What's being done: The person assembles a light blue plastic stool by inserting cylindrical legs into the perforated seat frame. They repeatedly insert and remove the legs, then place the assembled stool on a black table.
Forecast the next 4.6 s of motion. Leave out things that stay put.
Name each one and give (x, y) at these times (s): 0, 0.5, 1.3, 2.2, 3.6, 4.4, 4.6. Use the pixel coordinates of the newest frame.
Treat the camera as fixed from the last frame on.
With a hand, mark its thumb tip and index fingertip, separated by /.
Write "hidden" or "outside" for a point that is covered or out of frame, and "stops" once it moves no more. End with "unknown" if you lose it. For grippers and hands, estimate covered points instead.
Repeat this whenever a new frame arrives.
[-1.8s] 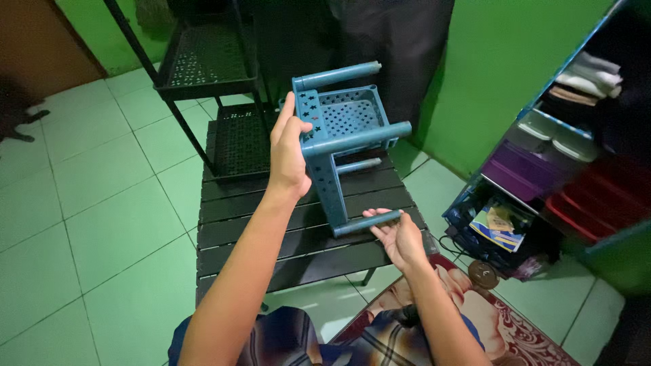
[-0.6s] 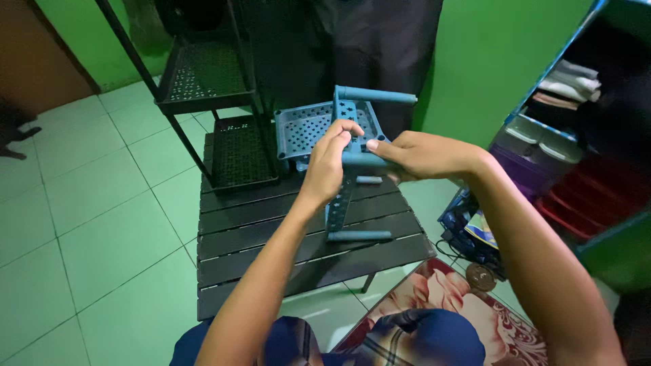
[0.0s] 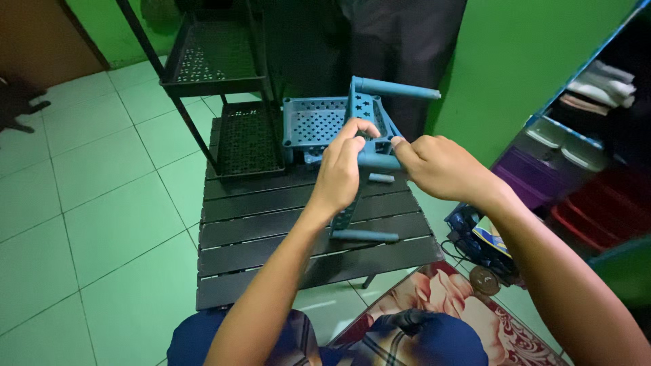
light blue cylindrical leg: (397, 164) (396, 163) hidden (386, 220) (395, 232) (384, 234) (388, 221)
right hand: (396, 142)/(419, 177) (379, 137)/(416, 180) (393, 145)/(408, 163) (383, 171)/(399, 166) (397, 160)/(398, 180) (394, 181)/(403, 170) (396, 175)/(402, 174)

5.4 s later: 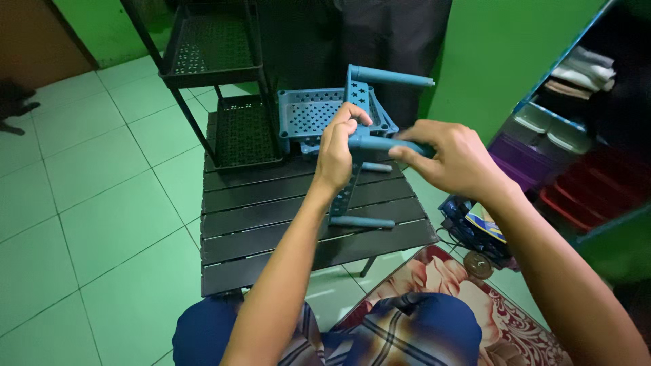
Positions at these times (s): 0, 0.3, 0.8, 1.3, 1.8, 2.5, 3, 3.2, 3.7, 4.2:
light blue perforated seat frame: (351, 149) (350, 149) (350, 149) (320, 151) (301, 153) (299, 146) (329, 164) (340, 168) (341, 175) (347, 178)
light blue cylindrical leg: hidden hidden hidden (425, 131) (355, 104) (339, 90) (339, 90) (339, 90) hidden hidden
light blue cylindrical leg: (393, 77) (391, 76) (391, 76) (366, 77) (346, 83) (344, 78) (366, 92) (371, 93) (375, 97) (377, 102)
light blue cylindrical leg: (373, 167) (373, 166) (373, 167) (363, 167) (339, 167) (332, 157) (354, 171) (368, 177) (368, 181) (372, 183)
left hand: (349, 123)/(364, 126) (349, 124)/(363, 125) (349, 124)/(363, 127) (300, 130)/(322, 129) (284, 139)/(307, 139) (286, 138)/(308, 137) (318, 149)/(338, 140) (324, 150)/(334, 116) (335, 94)/(345, 92) (341, 97)/(351, 94)
right hand: (389, 155)/(399, 142) (389, 163)/(399, 139) (393, 155)/(396, 132) (424, 147)/(420, 132) (367, 127)/(367, 115) (374, 102)/(369, 100) (375, 91)/(374, 97) (382, 88)/(376, 92) (382, 89)/(377, 100) (386, 81)/(399, 109)

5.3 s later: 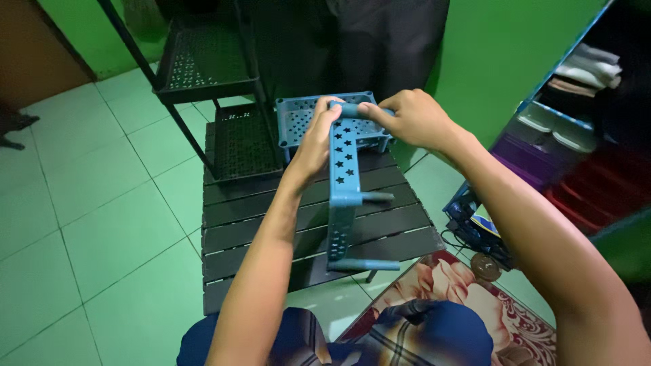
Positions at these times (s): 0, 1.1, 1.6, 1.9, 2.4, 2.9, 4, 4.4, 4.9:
light blue cylindrical leg: (374, 112) (369, 112) (379, 115) (383, 111) (393, 109) (396, 107) stops
left hand: (335, 107)/(346, 109) (331, 108)/(347, 103) (340, 109)/(354, 102) (340, 109)/(354, 100) (345, 107)/(347, 121) stops
right hand: (362, 110)/(381, 123) (364, 124)/(378, 102) (368, 116)/(389, 136) (368, 122)/(384, 103) (384, 113)/(394, 119) (384, 111)/(391, 104) (389, 109)/(390, 104) (383, 116)/(398, 103) (388, 112)/(398, 109)

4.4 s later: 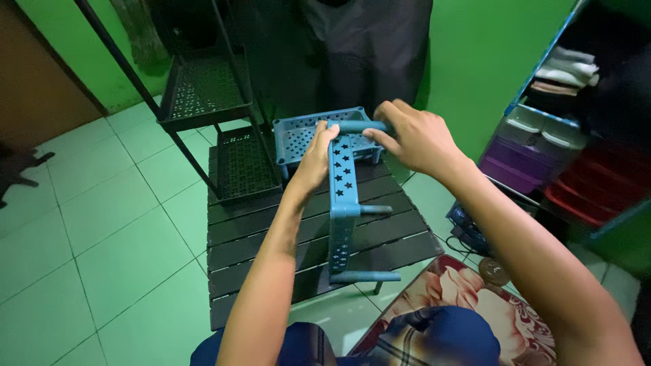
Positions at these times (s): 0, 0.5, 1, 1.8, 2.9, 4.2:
light blue perforated seat frame: (344, 202) (345, 202) (345, 202) (342, 201) (329, 203) (320, 207)
light blue cylindrical leg: (370, 127) (373, 125) (376, 126) (380, 124) (366, 127) (334, 124)
light blue cylindrical leg: (371, 209) (372, 208) (373, 208) (372, 209) (368, 202) (372, 196)
left hand: (335, 124)/(343, 132) (333, 127)/(339, 137) (335, 126)/(343, 133) (332, 127)/(342, 130) (317, 126)/(329, 134) (298, 133)/(313, 138)
right hand: (367, 133)/(380, 120) (371, 129)/(381, 126) (379, 123)/(387, 135) (382, 128)/(385, 119) (400, 133)/(390, 131) (372, 164)/(380, 195)

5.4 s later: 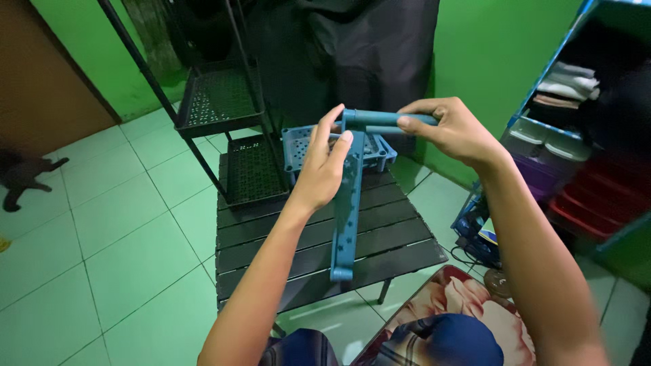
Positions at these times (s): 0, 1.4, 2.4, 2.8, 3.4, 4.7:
light blue perforated seat frame: (348, 193) (358, 176) (354, 172) (355, 169) (353, 169) (358, 171)
light blue cylindrical leg: (392, 120) (394, 174) (394, 176) (393, 165) stops
left hand: (348, 134)/(343, 103) (349, 160)/(356, 161) (348, 161)/(359, 165) (348, 151)/(360, 147) (342, 146)/(359, 149) (349, 144)/(366, 149)
right hand: (398, 125)/(399, 120) (378, 153)/(407, 190) (390, 156)/(413, 189) (392, 156)/(401, 157) (385, 144)/(407, 176) (378, 158)/(410, 185)

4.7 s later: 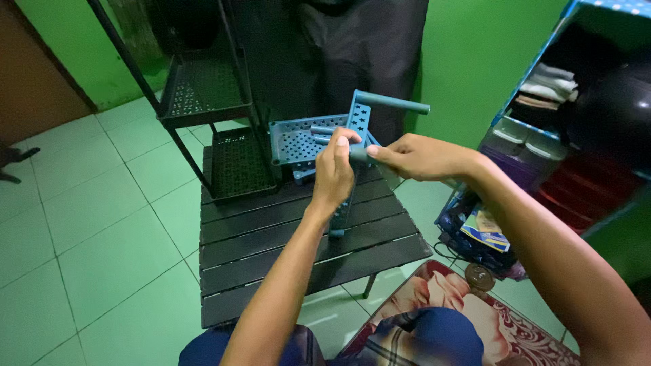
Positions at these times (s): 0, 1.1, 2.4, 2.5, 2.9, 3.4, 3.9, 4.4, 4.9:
left hand: (342, 138)/(358, 143) (329, 146)/(348, 150) (336, 147)/(355, 150) (338, 146)/(355, 149) (345, 149)/(361, 150) stops
right hand: (370, 153)/(402, 179) (380, 150)/(392, 161) (396, 144)/(385, 171) (383, 145)/(385, 188) (383, 171)/(394, 183) (383, 180)/(394, 170) (382, 188)/(397, 165) (381, 182)/(391, 159) (382, 176)/(394, 166)

